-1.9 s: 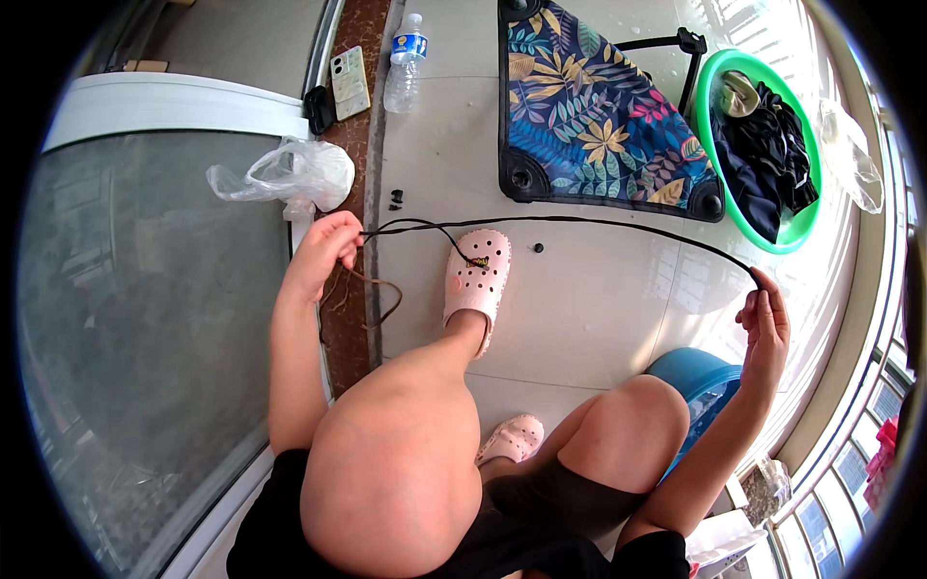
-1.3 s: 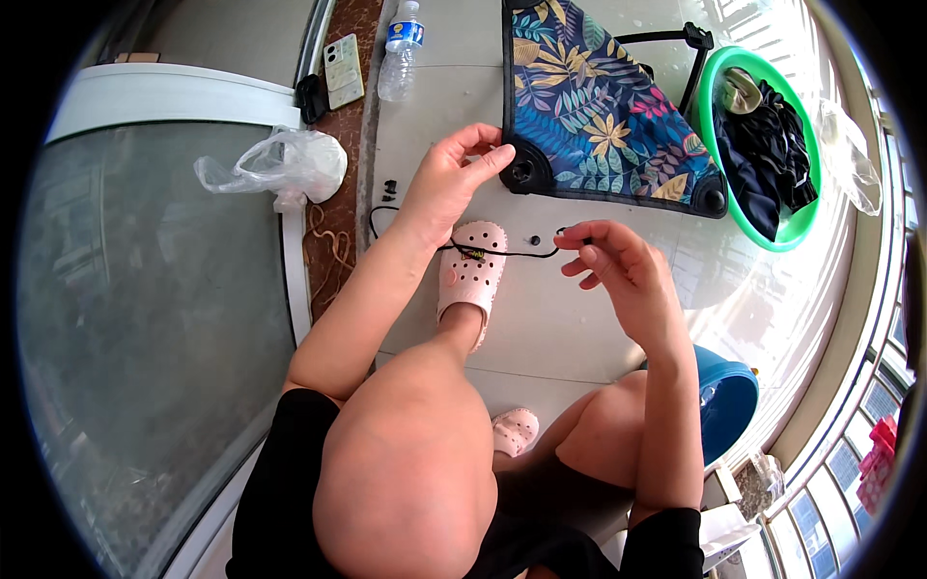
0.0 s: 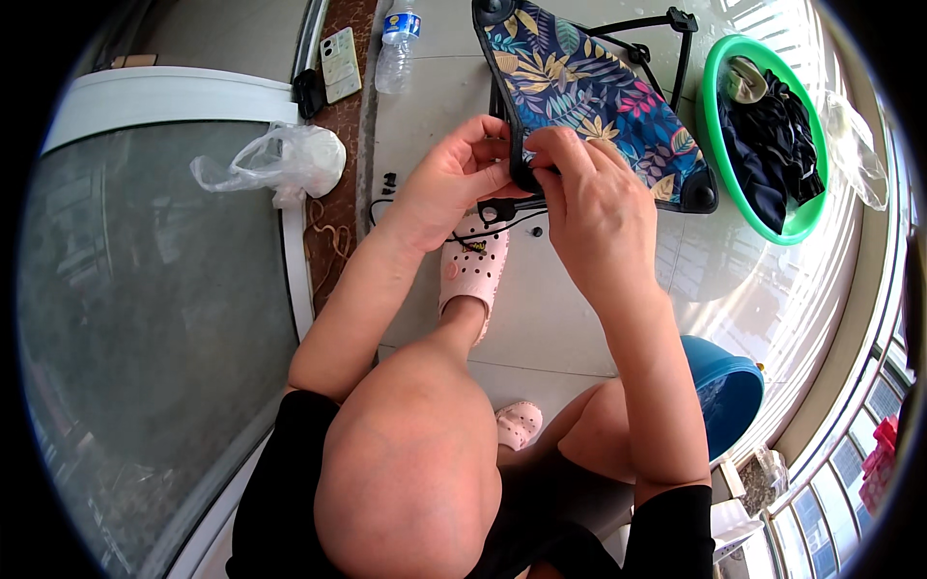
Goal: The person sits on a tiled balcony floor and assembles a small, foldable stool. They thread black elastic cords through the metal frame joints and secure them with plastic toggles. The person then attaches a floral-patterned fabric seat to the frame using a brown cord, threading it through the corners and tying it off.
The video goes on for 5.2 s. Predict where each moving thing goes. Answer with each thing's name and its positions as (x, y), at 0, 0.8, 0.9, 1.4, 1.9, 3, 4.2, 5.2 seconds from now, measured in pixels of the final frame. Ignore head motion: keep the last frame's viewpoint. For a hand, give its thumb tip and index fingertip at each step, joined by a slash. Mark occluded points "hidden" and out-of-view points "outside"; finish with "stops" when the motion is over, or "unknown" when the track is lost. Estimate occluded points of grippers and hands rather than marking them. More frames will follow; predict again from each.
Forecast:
folding stool with floral fabric seat: (591, 104) (576, 113) stops
black elastic cord: (466, 237) (401, 204) (400, 204) (407, 207) (405, 208) (406, 205) (405, 207) (414, 202)
left hand: (516, 158)/(520, 138) (478, 223)/(469, 202) (467, 207)/(468, 199) (471, 214)/(484, 212) (470, 213)/(485, 216) (482, 217)/(494, 212) (481, 213)/(488, 211) (487, 203)/(483, 200)
right hand: (548, 167)/(545, 148) (504, 211)/(507, 181) (500, 211)/(502, 180) (503, 218)/(509, 213) (496, 217)/(504, 200) (508, 223)/(500, 210) (539, 207)/(546, 196) (538, 192)/(532, 202)

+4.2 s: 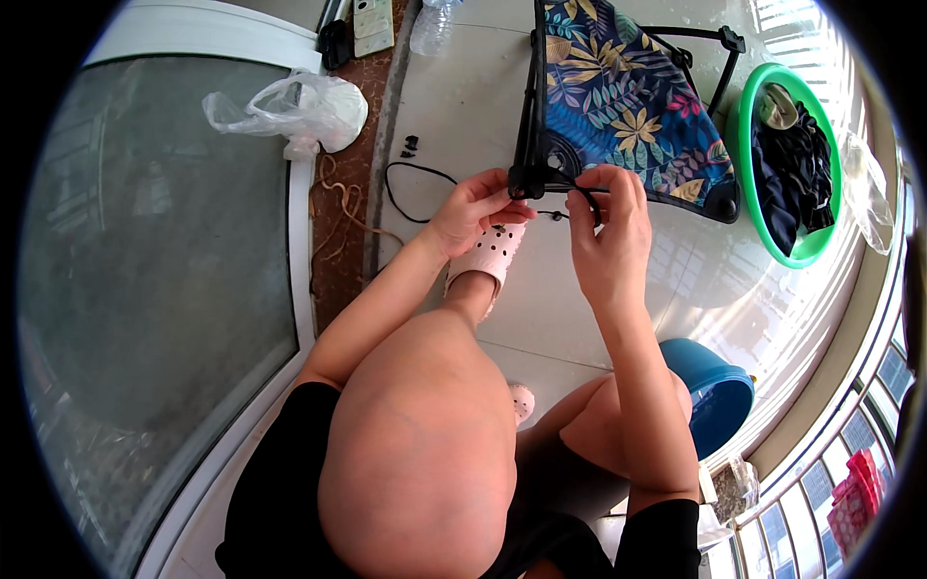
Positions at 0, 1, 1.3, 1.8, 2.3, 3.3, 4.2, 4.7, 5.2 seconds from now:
folding stool with floral fabric seat: (623, 106) (627, 109) (623, 106) (618, 106) (625, 110) (626, 106) (633, 126) stops
black elastic cord: (435, 172) (444, 169) (444, 165) (491, 203) (526, 211) (551, 197) (541, 228) (613, 227) (586, 251)
left hand: (509, 190)/(516, 189) (517, 181)/(513, 178) (524, 180)/(522, 171) (498, 147)/(503, 158) (535, 143)/(537, 173) (536, 146)/(532, 157) (539, 171)/(540, 171) (536, 165)/(542, 162) (535, 163)/(542, 162)
right hand: (576, 193)/(586, 183) (576, 178)/(566, 187) (573, 173)/(558, 181) (564, 170)/(548, 189) (552, 183)/(541, 197) (582, 133)/(584, 125) (545, 250)/(541, 248) (645, 255)/(640, 255) (615, 345)/(620, 347)

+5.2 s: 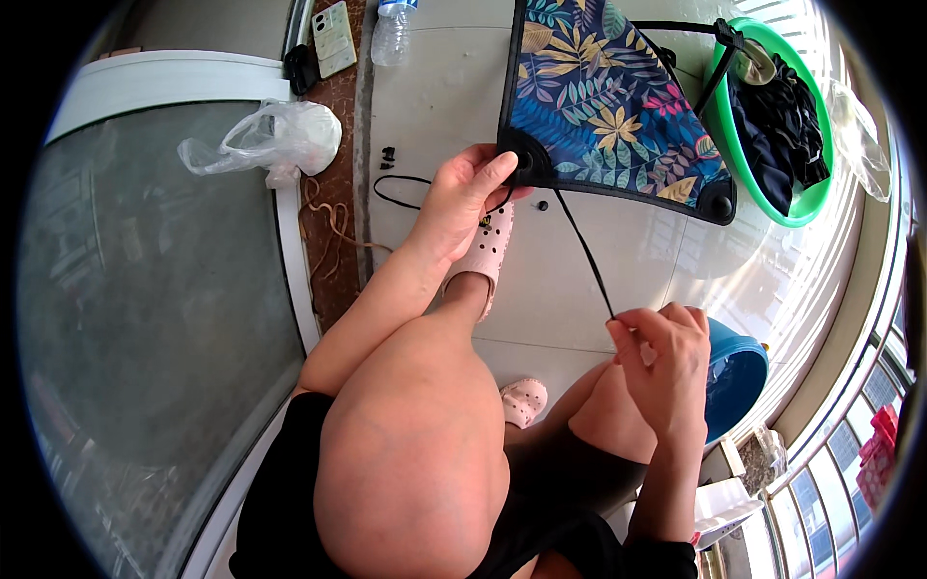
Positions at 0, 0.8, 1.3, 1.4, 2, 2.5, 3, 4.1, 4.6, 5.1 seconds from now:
folding stool with floral fabric seat: (603, 104) (599, 90) (598, 96) (601, 96) (598, 100) (601, 102) (598, 104) (586, 83) stops
black elastic cord: (577, 236) (528, 185) (502, 190) (500, 192) (494, 198) (457, 184) (469, 186) (477, 210) (486, 210) (497, 202)
left hand: (511, 153)/(519, 151) (517, 163)/(508, 150) (510, 153)/(511, 148) (507, 153)/(513, 145) (491, 159)/(499, 160) (372, 148)/(392, 156) (453, 185)/(450, 215) (462, 238)/(488, 241) (504, 193)/(502, 206) (512, 163)/(520, 168)
right hand: (618, 330)/(624, 331) (590, 172)/(591, 157) (550, 162)/(564, 152) (545, 163)/(558, 153) (546, 234)/(551, 210) (590, 166)/(575, 174) (565, 169)/(551, 164) (556, 180)/(571, 159) (568, 188)/(568, 180) (546, 176)/(533, 155)

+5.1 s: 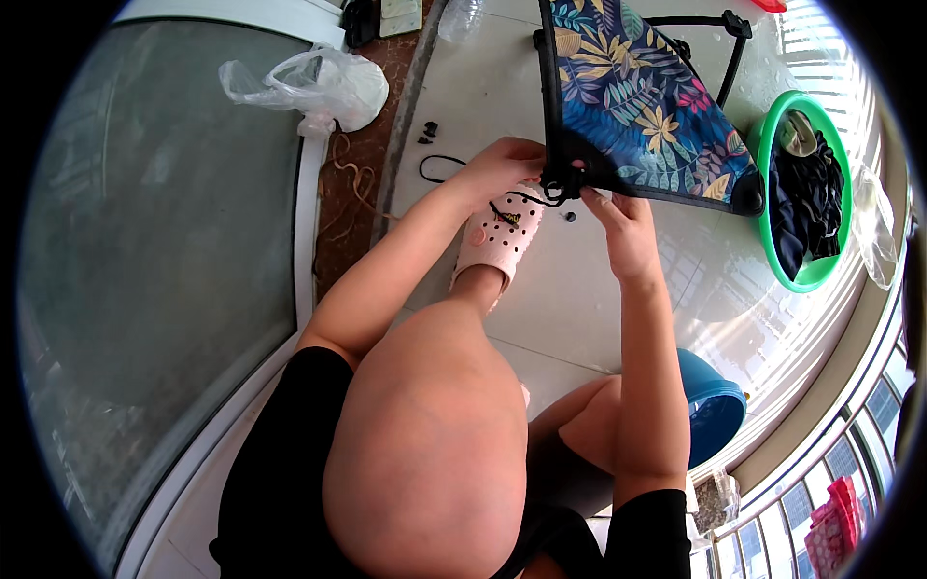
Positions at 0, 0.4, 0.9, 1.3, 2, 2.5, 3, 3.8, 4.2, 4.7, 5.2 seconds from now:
folding stool with floral fabric seat: (642, 104) (650, 106) (647, 110) (649, 108) (652, 122) (660, 115) (658, 122) (653, 117) (659, 118) (660, 117) (671, 117)
black elastic cord: (529, 197) (542, 195) (540, 198) (535, 187) (540, 182) (539, 148) (546, 188) (566, 199) (568, 203) (572, 191) (582, 176)
left hand: (553, 162)/(559, 170) (567, 158)/(576, 161) (575, 148)/(586, 153) (553, 143)/(559, 143) (558, 120)/(565, 121) (516, 110)/(518, 117) (525, 100)/(530, 113) (556, 172)/(566, 143) (566, 173)/(558, 148) (569, 162)/(560, 136) (575, 146)/(572, 113)
right hand: (588, 183)/(580, 160) (590, 167)/(584, 162) (582, 165)/(574, 154) (599, 164)/(590, 144) (590, 171)/(584, 168) (560, 168)/(547, 177) (565, 184)/(559, 185) (621, 168)/(627, 217) (612, 163)/(617, 208) (593, 182)/(610, 166) (599, 157)/(617, 147)

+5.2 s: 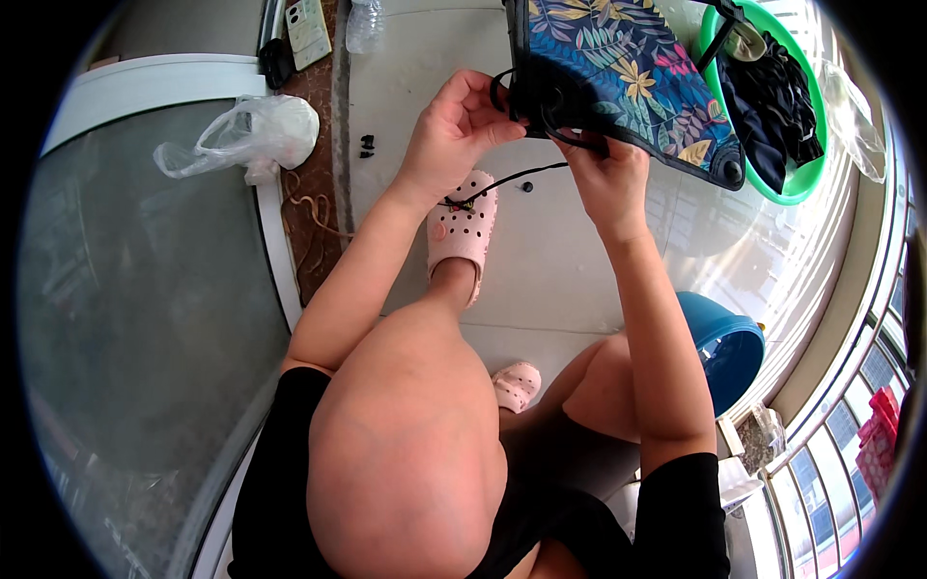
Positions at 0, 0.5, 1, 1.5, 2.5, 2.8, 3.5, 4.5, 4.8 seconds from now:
folding stool with floral fabric seat: (617, 68) (618, 76) (634, 64) (626, 56) (640, 57) (645, 55) (641, 54) (656, 49) (635, 49)
black elastic cord: (536, 159) (541, 169) (548, 188) (534, 178) (555, 172) (533, 174) (541, 147) (526, 195) (506, 187)
left hand: (519, 129)/(505, 94) (526, 138)/(512, 122) (537, 147)/(520, 128) (538, 146)/(532, 131) (565, 106)/(544, 119) (573, 108)/(553, 119) (554, 96)/(551, 114) (569, 105)/(575, 134) (504, 108)/(516, 124)
right hand: (548, 133)/(566, 116) (562, 127)/(562, 165) (569, 124)/(564, 157) (530, 188)/(534, 200) (568, 119)/(579, 134) (613, 120)/(612, 105) (610, 154)/(616, 147) (488, 288)/(483, 279) (519, 244)/(531, 218)

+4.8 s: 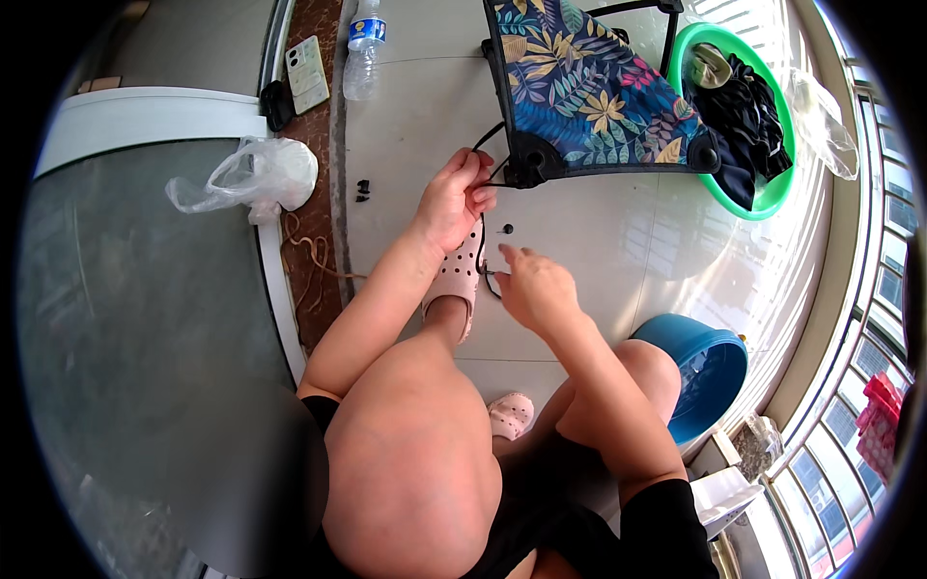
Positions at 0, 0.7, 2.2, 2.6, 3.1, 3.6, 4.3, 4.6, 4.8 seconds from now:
folding stool with floral fabric seat: (589, 90) (580, 92) (575, 97) (577, 97) (575, 97) (572, 97) (556, 93) (543, 83) (529, 77)
black elastic cord: (482, 220) (483, 223) (491, 225) (487, 225) (488, 225) (487, 232) (463, 233) (474, 238) (474, 237)
left hand: (479, 151)/(490, 165) (463, 152)/(477, 149) (495, 141)/(498, 140) (496, 136)/(496, 126) (493, 129)/(494, 128) (507, 160)/(485, 146) (445, 262)/(455, 268) (477, 211)/(485, 212) (486, 202)/(491, 202)
right hand: (497, 272)/(508, 248) (532, 164)/(525, 166) (565, 130)/(560, 101) (548, 139)/(552, 110) (546, 137)/(547, 108) (537, 138)/(538, 113) (534, 149)/(544, 124) (563, 156)/(575, 144) (511, 186)/(526, 166)

